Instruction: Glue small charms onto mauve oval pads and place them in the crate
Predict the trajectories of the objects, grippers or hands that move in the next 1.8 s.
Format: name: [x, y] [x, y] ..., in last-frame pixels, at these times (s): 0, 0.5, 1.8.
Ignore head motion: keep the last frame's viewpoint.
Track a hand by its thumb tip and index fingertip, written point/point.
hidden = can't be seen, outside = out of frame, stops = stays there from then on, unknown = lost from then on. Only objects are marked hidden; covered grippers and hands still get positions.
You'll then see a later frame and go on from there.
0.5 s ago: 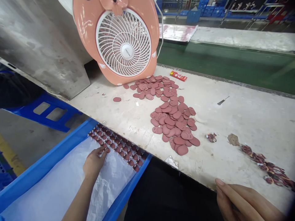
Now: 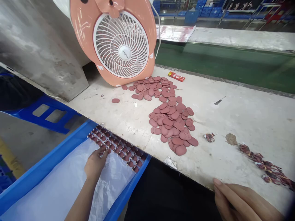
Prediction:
mauve oval pad: [181, 150] [181, 150] [227, 210]
left hand: [107, 151]/[104, 150] [107, 148]/[103, 147] outside

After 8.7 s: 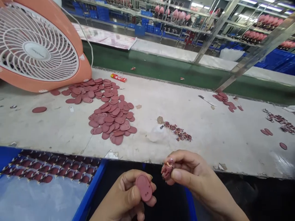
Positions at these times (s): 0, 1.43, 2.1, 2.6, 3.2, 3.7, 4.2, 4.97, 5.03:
mauve oval pad: hidden [138, 184] [136, 188] [134, 190] [132, 188] [131, 184] [134, 183] [128, 180] [129, 177]
small figure charm: [167, 170] [142, 186] [141, 198] [139, 202] [137, 198] [136, 193] [139, 187] [131, 181] [131, 179]
right hand: [170, 175]/[167, 166] [149, 187]/[140, 189] [148, 195]/[139, 196] [146, 195]/[138, 199] [145, 194]/[133, 202] [146, 190]/[134, 199] [146, 191]/[137, 180] [134, 185]/[126, 180] [135, 181]/[127, 176]

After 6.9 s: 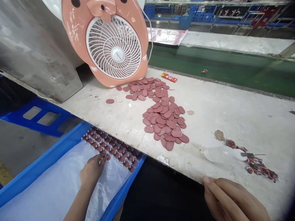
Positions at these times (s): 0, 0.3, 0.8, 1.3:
translucent glue bottle: [222, 155] [222, 155] [222, 155] [246, 186]
mauve oval pad: [170, 145] [170, 145] [170, 145] [178, 166]
left hand: [107, 156]/[104, 156] [97, 155]/[94, 154] [165, 165]/[166, 151] [169, 166]/[179, 168]
right hand: [209, 184]/[205, 181] [216, 187]/[212, 184] [211, 158]/[228, 139] [220, 176]/[225, 172]

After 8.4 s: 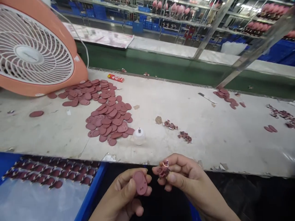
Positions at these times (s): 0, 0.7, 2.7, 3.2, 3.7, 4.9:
mauve oval pad: [140, 183] [134, 191] hidden hidden [126, 200] [128, 184]
small figure charm: [164, 170] [143, 187] hidden hidden [133, 218] [128, 184]
left hand: [140, 177]/[145, 172] [133, 181]/[141, 187] unknown
right hand: [165, 175]/[162, 168] [145, 190]/[141, 186] unknown

